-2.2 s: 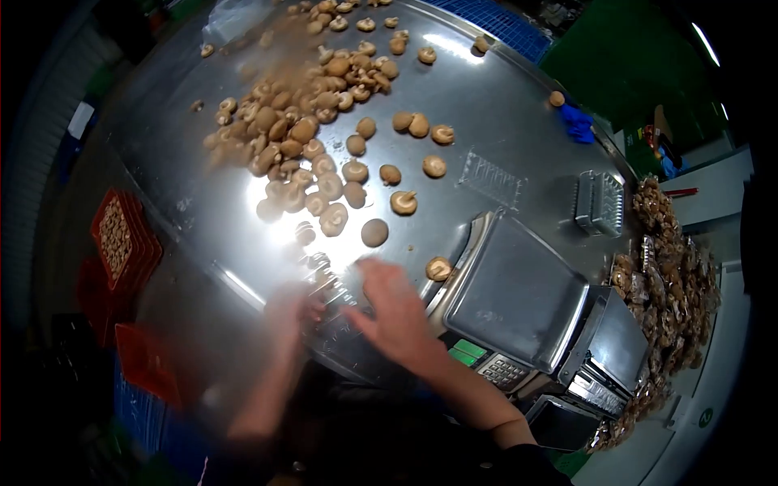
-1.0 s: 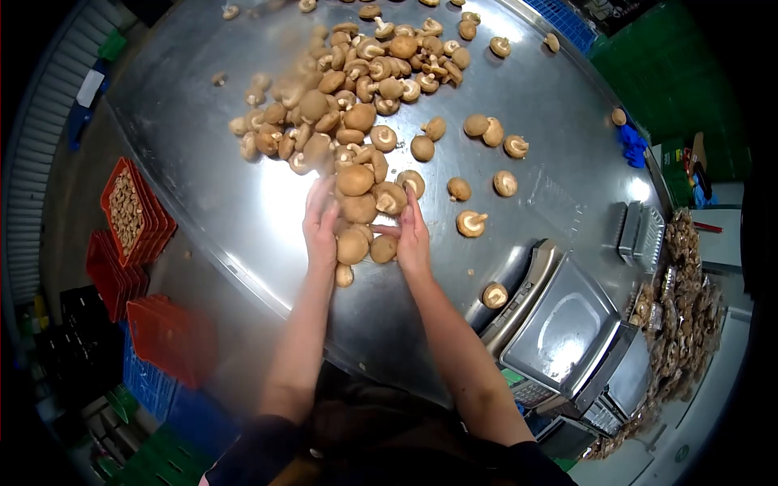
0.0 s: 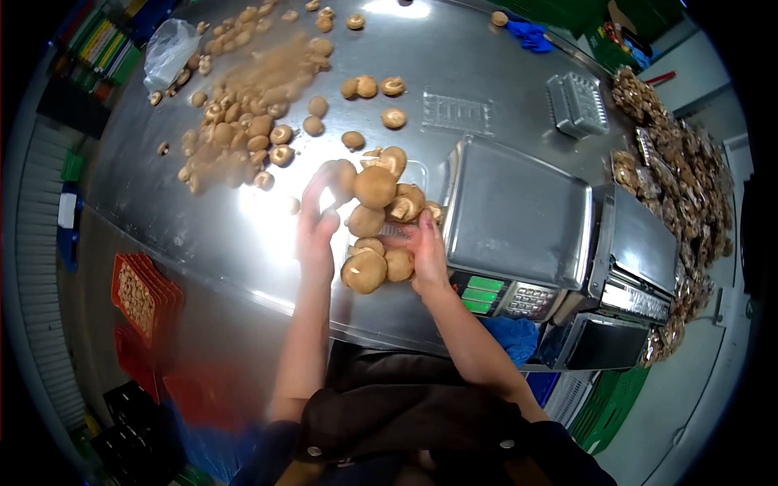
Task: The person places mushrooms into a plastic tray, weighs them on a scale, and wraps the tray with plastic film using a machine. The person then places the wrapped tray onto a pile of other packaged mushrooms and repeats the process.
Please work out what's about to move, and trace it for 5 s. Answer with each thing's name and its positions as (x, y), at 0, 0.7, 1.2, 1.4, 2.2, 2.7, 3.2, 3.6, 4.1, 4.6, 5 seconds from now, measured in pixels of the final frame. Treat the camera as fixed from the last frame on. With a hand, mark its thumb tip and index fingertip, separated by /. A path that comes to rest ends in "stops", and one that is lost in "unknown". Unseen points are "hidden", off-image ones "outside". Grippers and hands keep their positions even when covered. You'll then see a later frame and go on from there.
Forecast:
clear plastic tray: (387, 221) (512, 226) (510, 227) (510, 227) (510, 227) (520, 235) stops
bunch of brown mushrooms: (379, 219) (514, 221) (511, 222) (513, 226) (513, 226) (520, 231) stops
left hand: (331, 211)/(329, 172) (528, 186)/(525, 164) (527, 192)/(523, 166) (525, 177)/(512, 146) (508, 238)/(492, 193) (537, 244)/(541, 214) (499, 235)/(501, 203) (331, 270)/(318, 252) (508, 237)/(488, 199) (478, 227)/(474, 200) (346, 252)/(339, 233)
right hand: (425, 210)/(405, 195) (537, 250)/(534, 245) (541, 256)/(539, 248) (553, 259)/(551, 251) (573, 228)/(577, 198) (547, 231)/(559, 211) (571, 241)/(577, 224) (576, 247)/(580, 232) (565, 225)/(568, 196) (563, 227)/(572, 202) (565, 244)/(572, 227)

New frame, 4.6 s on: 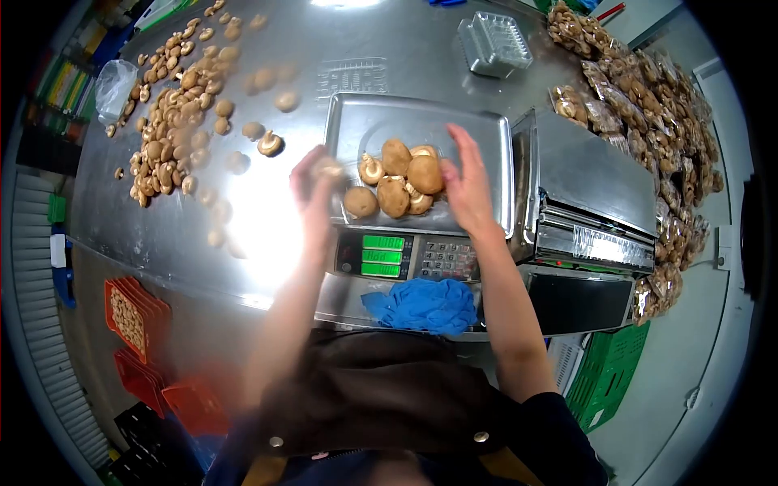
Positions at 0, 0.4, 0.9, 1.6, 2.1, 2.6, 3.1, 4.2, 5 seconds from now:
clear plastic tray: (397, 181) (397, 181) (401, 185) (623, 187) (645, 202) (645, 202) (643, 205) (505, 358) (531, 425)
bunch of brown mushrooms: (397, 180) (397, 180) (402, 183) (624, 185) (646, 201) (646, 201) (644, 204) (507, 356) (536, 427)
sheet of plastic film: hidden hidden hidden hidden (622, 248) (667, 239) (636, 197) (508, 354) (527, 423)
left hand: (328, 177)/(319, 152) (234, 228)/(222, 211) (337, 181)/(334, 170) (593, 161)/(584, 148) (585, 223)/(607, 213) (599, 226)/(596, 228) (613, 172)/(601, 168) (426, 334)/(413, 343) (569, 411)/(582, 372)
right hand: (439, 157)/(450, 129) (462, 182)/(476, 163) (430, 177)/(457, 151) (645, 194)/(644, 179) (655, 254)/(657, 235) (693, 268)/(690, 262) (661, 198)/(657, 205) (565, 341)/(561, 357) (513, 384)/(501, 377)

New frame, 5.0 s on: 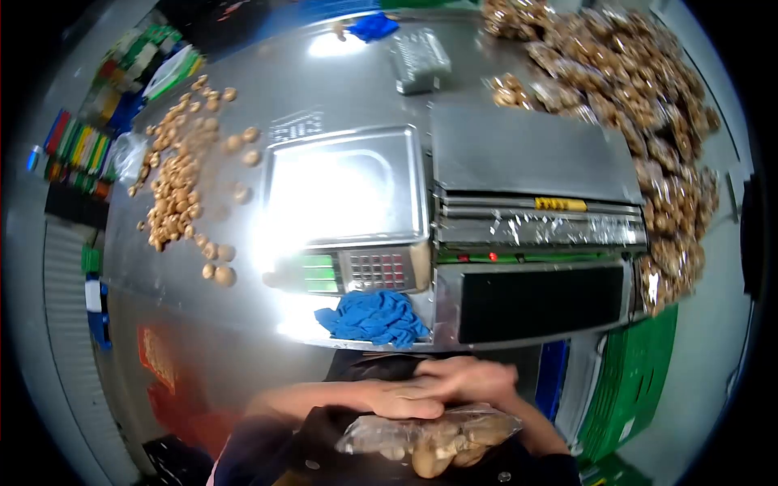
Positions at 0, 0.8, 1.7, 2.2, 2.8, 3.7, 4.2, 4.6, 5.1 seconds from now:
clear plastic tray: (432, 437) (705, 224) hidden hidden hidden hidden hidden hidden hidden
clear plastic tray: (295, 126) (295, 126) (295, 126) (295, 126) (236, 106) (204, 226) (223, 239) (225, 239) (260, 204)
bunch of brown mushrooms: (438, 441) (705, 224) hidden hidden hidden hidden hidden hidden hidden
bunch of brown mushrooms: hidden hidden (176, 207) (176, 207) (176, 207) (179, 220) (200, 234) (204, 237) (228, 202)
sheet of plastic film: (425, 434) (704, 224) hidden hidden hidden hidden hidden hidden hidden
left hand: (438, 422)/(492, 379) (495, 306)/(502, 317) (253, 272)/(266, 273) (189, 262)/(196, 263) (175, 259)/(177, 259) (162, 223)/(168, 217) (200, 231)/(193, 217) (187, 233)/(185, 219) (205, 202)/(205, 179)
right hand: (426, 391)/(424, 385) (704, 267)/(691, 246) (312, 143)/(315, 134) (300, 120)/(293, 98) (237, 104)/(244, 105) (197, 212)/(201, 201) (217, 208)/(220, 208) (221, 217)/(223, 218) (258, 190)/(266, 185)

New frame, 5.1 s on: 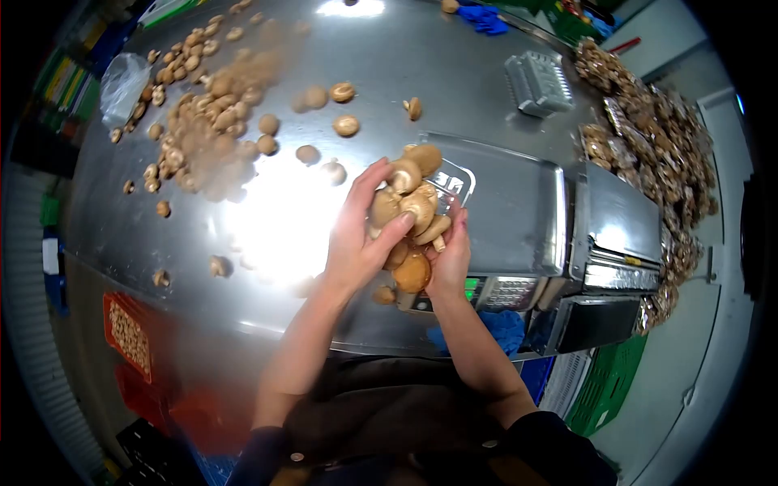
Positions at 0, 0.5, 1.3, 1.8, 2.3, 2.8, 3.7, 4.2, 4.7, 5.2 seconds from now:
clear plastic tray: (421, 213) (493, 230) (496, 223) (498, 226) (498, 226) (498, 226) (498, 226) (507, 229) (502, 232) (540, 234)
bunch of brown mushrooms: (407, 213) (490, 224) (506, 221) (504, 221) (502, 224) (515, 226) (523, 223) (509, 226) (497, 224) (537, 230)
left hand: (407, 218)/(389, 171) (494, 191)/(494, 182) (515, 236)/(515, 192) (472, 187)/(459, 157) (476, 209)/(475, 181) (495, 203)/(491, 182) (530, 192)/(526, 183) (517, 222)/(522, 201) (447, 211)/(438, 203) (477, 212)/(477, 200)
right hand: (465, 209)/(443, 193) (522, 243)/(513, 250) (525, 211)/(528, 193) (552, 207)/(558, 185) (514, 212)/(523, 184) (536, 246)/(554, 229) (566, 224)/(569, 202) (525, 232)/(531, 205) (557, 216)/(555, 202) (579, 233)/(581, 217)

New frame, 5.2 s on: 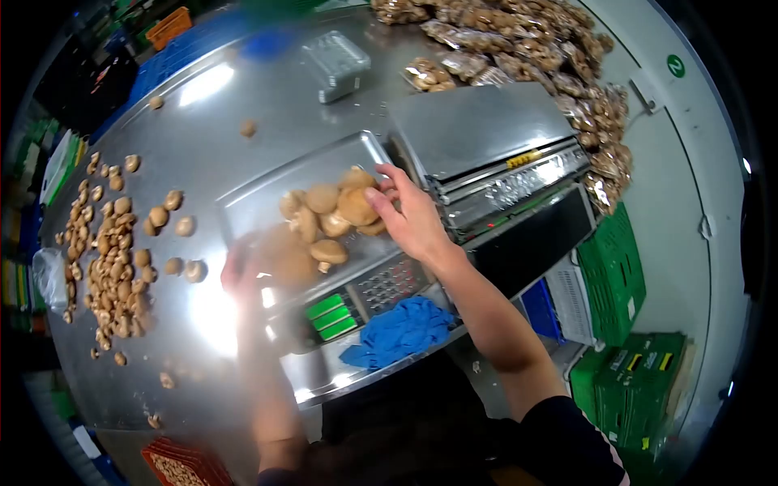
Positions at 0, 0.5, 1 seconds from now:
clear plastic tray: (326, 226) (497, 134) (525, 120)
bunch of brown mushrooms: (326, 224) (492, 132) (521, 118)
left hand: (254, 250)/(257, 237) (449, 127)/(439, 126) (490, 119)/(480, 120)
right hand: (367, 195)/(379, 170) (531, 115)/(523, 107) (555, 112)/(545, 107)

